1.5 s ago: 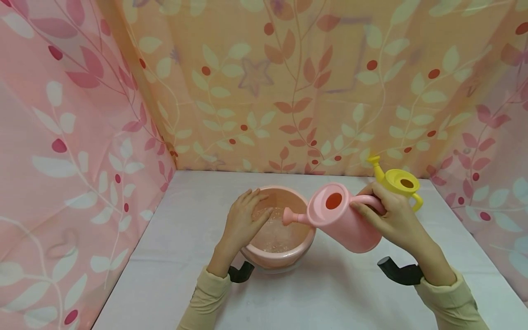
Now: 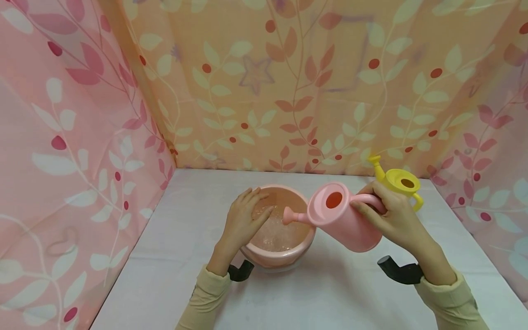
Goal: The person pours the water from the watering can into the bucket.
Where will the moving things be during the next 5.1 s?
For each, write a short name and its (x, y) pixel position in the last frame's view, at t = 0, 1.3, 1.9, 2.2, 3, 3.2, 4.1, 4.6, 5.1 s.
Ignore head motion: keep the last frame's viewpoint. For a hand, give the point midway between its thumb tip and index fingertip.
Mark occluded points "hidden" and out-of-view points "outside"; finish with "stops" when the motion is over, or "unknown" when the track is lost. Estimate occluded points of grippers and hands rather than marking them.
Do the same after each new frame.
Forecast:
right hand: (356, 207) (355, 206) (354, 206) (353, 206) (351, 204) (351, 204) (349, 201) stops

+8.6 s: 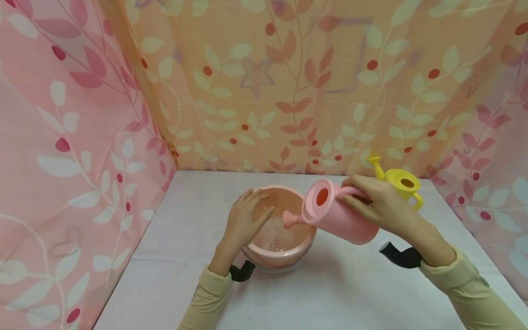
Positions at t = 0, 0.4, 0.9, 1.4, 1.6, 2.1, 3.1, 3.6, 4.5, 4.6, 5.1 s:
pink watering can: (340, 213) (340, 213) (339, 212) (339, 213) (338, 213) (337, 211) (338, 211) (340, 210) (350, 208) (351, 208) (356, 209)

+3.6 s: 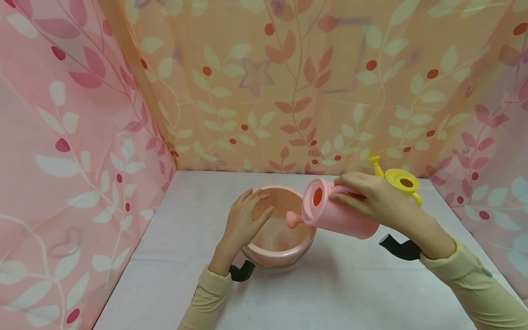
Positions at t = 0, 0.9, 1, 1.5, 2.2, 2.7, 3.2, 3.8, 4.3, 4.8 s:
pink watering can: (340, 210) (350, 208) (350, 208) (355, 209) (360, 212) (360, 215) (359, 219) (358, 223) (356, 227) (357, 229)
right hand: (334, 200) (343, 197) (344, 197) (353, 198) (368, 197) (374, 202) (377, 206) (380, 215) (383, 222) (387, 225)

